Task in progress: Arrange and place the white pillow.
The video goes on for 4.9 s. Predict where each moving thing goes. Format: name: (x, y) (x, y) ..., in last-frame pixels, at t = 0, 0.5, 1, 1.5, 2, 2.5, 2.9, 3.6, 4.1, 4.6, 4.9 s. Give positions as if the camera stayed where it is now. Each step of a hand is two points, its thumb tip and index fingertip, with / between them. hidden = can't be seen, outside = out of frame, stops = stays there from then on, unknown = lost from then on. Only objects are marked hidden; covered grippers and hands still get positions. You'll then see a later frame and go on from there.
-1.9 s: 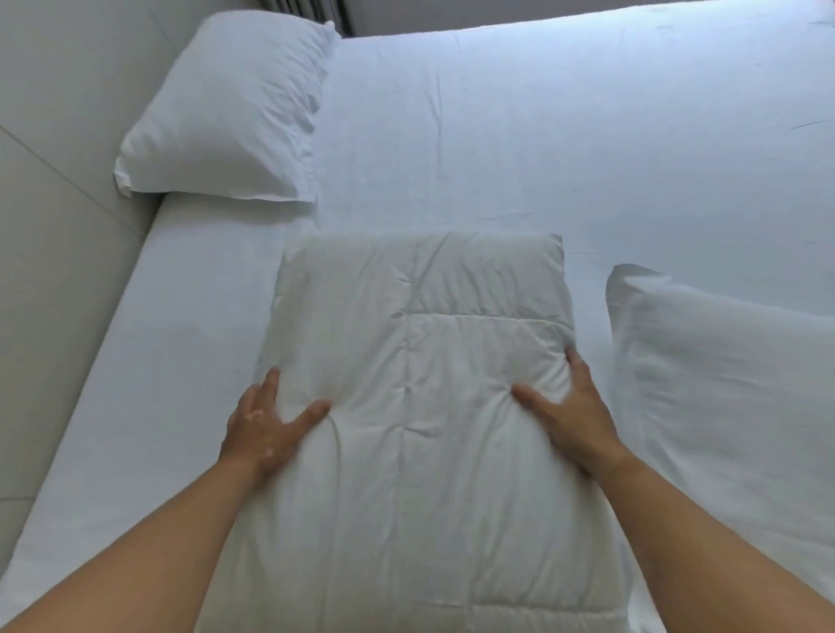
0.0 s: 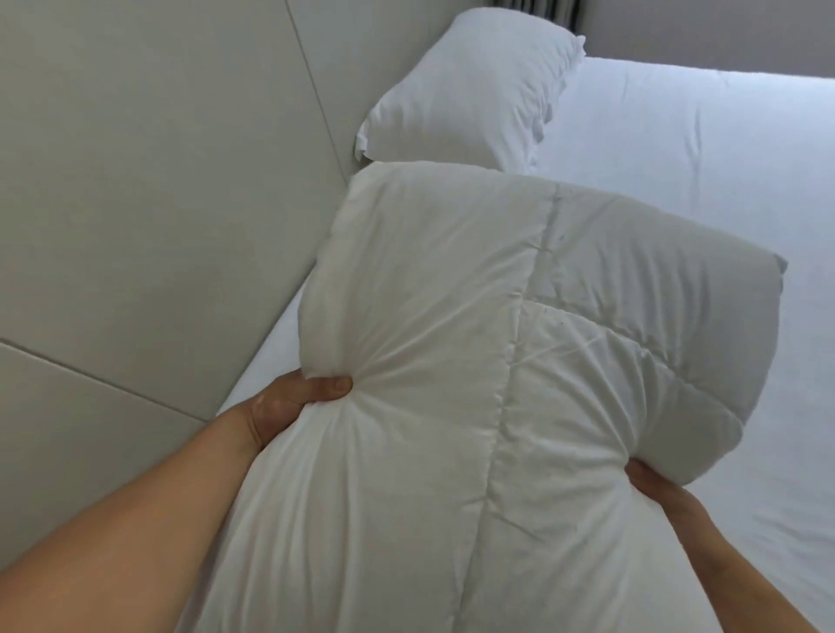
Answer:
white pillow: outside outside outside outside outside outside outside outside outside outside (568, 515)
folded white quilt: (489, 431) (313, 427) (319, 435) (346, 393) (355, 401) (318, 439) (466, 435) stops
right hand: (645, 502)/(591, 478) (387, 437)/(406, 434) (393, 451)/(473, 415) (394, 332)/(417, 284) (395, 332)/(415, 288) (272, 600)/(312, 503) outside/(458, 629) outside outside unknown

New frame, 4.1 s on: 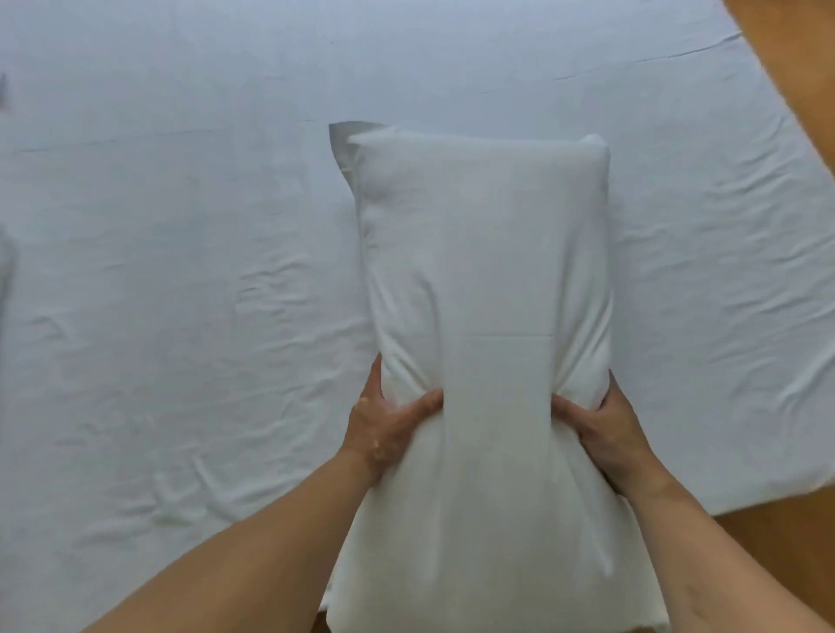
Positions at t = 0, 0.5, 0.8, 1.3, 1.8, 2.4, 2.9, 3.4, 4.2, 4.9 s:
white pillow: (493, 385) (308, 380) outside outside outside outside outside stops
white pillow: outside outside outside outside outside outside outside outside outside (75, 164)
left hand: (447, 392)/(399, 346) outside unknown
right hand: (536, 398)/(565, 358) (107, 445)/(216, 306) outside outside outside outside outside outside (148, 222)/(131, 232) (256, 356)/(253, 365)

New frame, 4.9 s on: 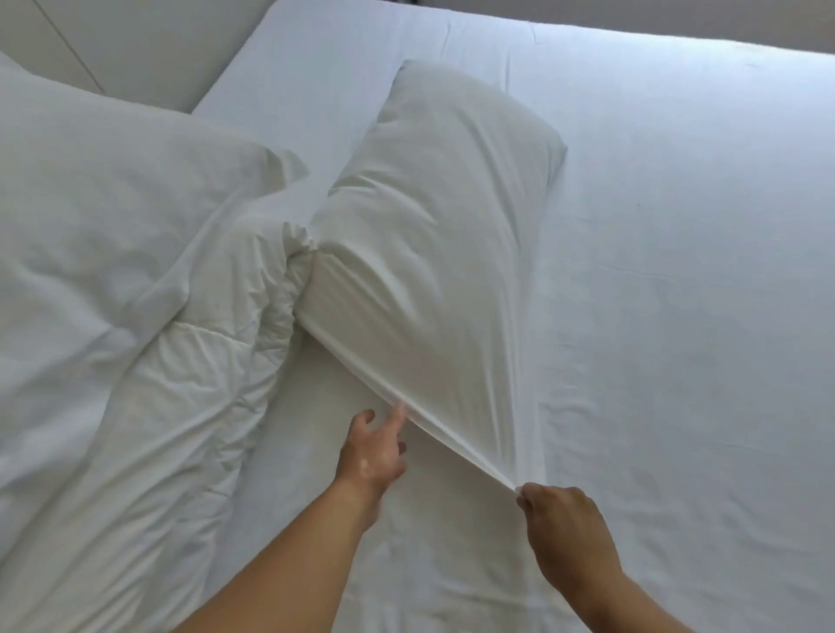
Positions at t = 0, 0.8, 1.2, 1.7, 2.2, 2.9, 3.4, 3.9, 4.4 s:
white pillow: (437, 255) (520, 457) (551, 477) (598, 603) outside hidden hidden outside outside
left hand: (403, 399)/(378, 410) outside (405, 544)/(333, 539) outside outside/(505, 575) unknown
right hand: (543, 513)/(539, 523) outside (668, 493)/(658, 455) outside/(695, 583) outside/(694, 549) unknown

